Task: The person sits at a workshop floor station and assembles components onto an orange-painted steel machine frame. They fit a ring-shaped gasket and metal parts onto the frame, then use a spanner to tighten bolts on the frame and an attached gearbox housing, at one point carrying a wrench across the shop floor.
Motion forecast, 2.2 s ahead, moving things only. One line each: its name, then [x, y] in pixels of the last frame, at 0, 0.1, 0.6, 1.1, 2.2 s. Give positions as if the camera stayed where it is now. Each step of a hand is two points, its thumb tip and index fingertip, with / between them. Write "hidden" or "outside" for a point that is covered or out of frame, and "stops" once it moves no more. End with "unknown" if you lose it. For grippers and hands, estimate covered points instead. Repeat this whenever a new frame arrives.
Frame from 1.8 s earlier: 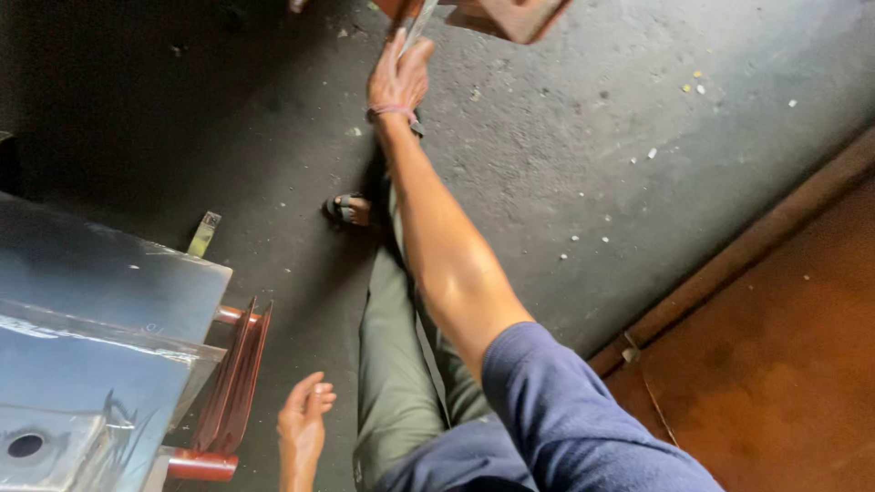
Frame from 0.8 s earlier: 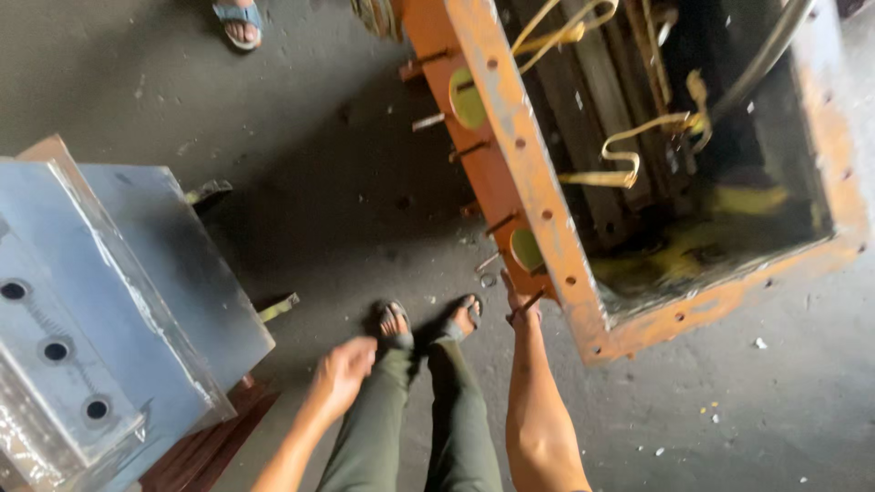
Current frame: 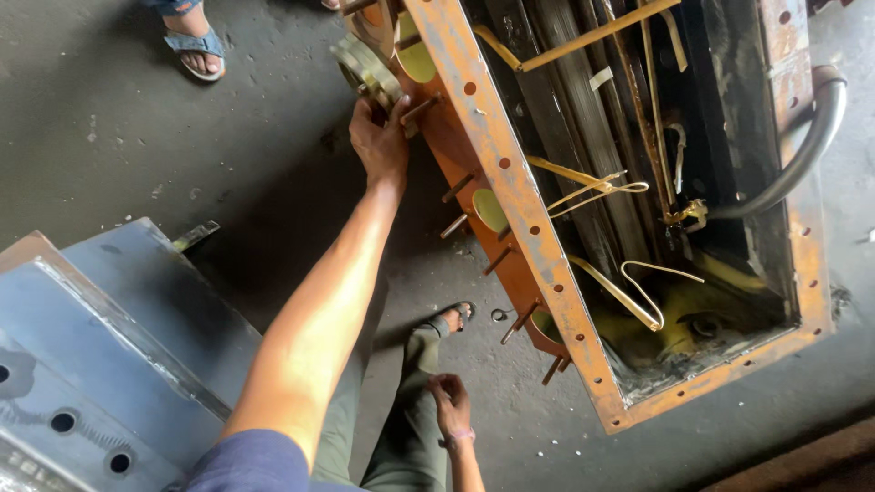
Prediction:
stack of brass-coloured clamp rings: [366, 72] [370, 76] [356, 218] [381, 376] hidden
single brass-coloured clamp ring: hidden hidden hidden [452, 407] [516, 360]
left hand: [404, 97]/[393, 104] [401, 98]/[392, 106] [380, 266]/[374, 253] [393, 388]/[391, 391] [477, 327]/[451, 338]
right hand: [430, 374]/[432, 374] [429, 365]/[430, 364] [422, 347]/[433, 318] [447, 433]/[448, 430] [549, 378]/[563, 374]

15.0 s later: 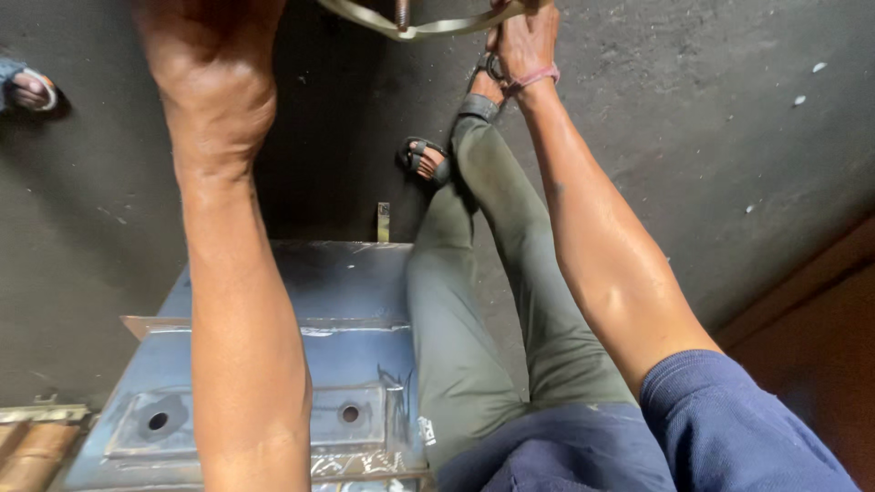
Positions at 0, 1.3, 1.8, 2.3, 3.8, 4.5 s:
steel ring spanner: [492, 63] [455, 174] [458, 185] [444, 192] [344, 102] [299, 63]
single brass-coloured clamp ring: [417, 22] hidden hidden hidden [237, 226] [250, 215]
right hand: outside [440, 218]/[429, 241] [442, 225]/[433, 247] [431, 229]/[422, 251] [305, 194]/[270, 214] [253, 124]/[232, 101]

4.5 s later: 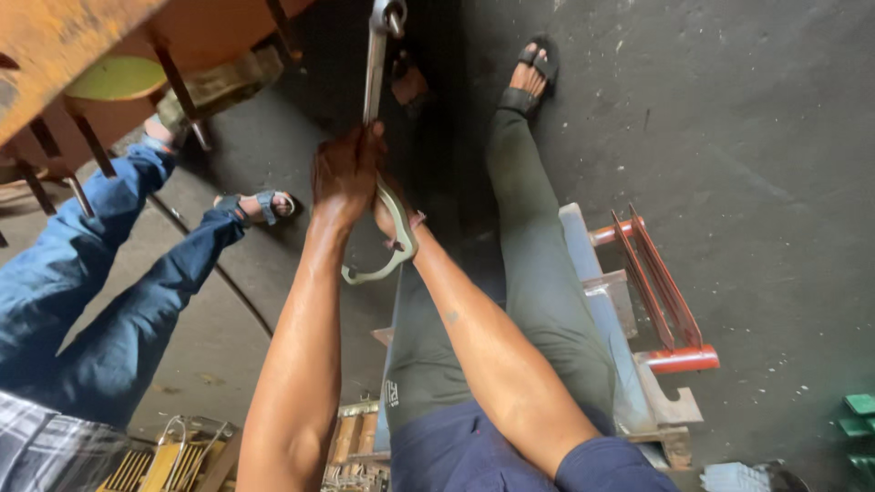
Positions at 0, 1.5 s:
steel ring spanner: [372, 98] [443, 198]
single brass-coloured clamp ring: [376, 232] [346, 215]
left hand: [377, 126]/[376, 146] [326, 225]/[315, 196]
right hand: [360, 163]/[344, 154] [360, 148]/[361, 145]

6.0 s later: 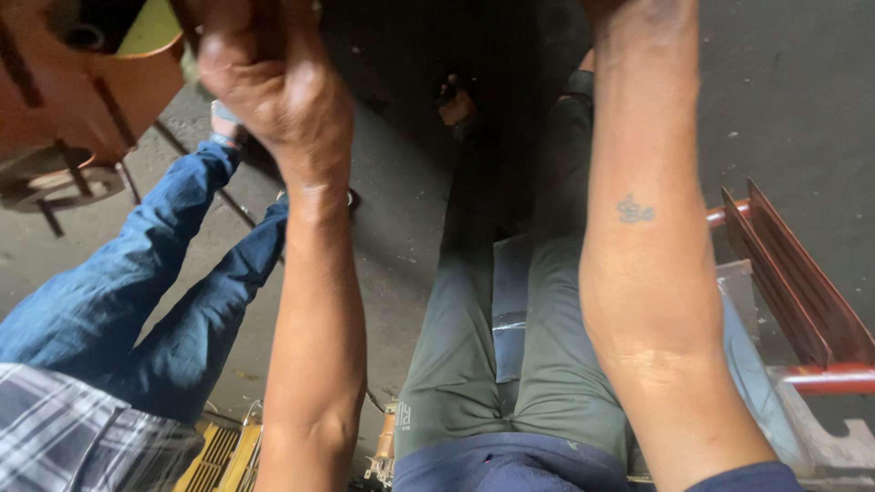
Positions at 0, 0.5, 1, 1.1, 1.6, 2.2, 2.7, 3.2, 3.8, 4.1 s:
steel ring spanner: hidden hidden hidden outside [400, 34] outside [364, 18] [330, 25] [333, 20] [338, 21]
single brass-coloured clamp ring: [191, 34] outside outside outside [380, 121] [281, 108] [329, 133] [243, 123] [241, 135] [253, 149]
left hand: outside outside [342, 38]/outside [377, 98]/[358, 61] [351, 187]/[339, 141] [279, 127]/[309, 118] [361, 151]/[356, 144] [311, 164]/[297, 175] [322, 162]/[313, 182] [330, 169]/[318, 193]

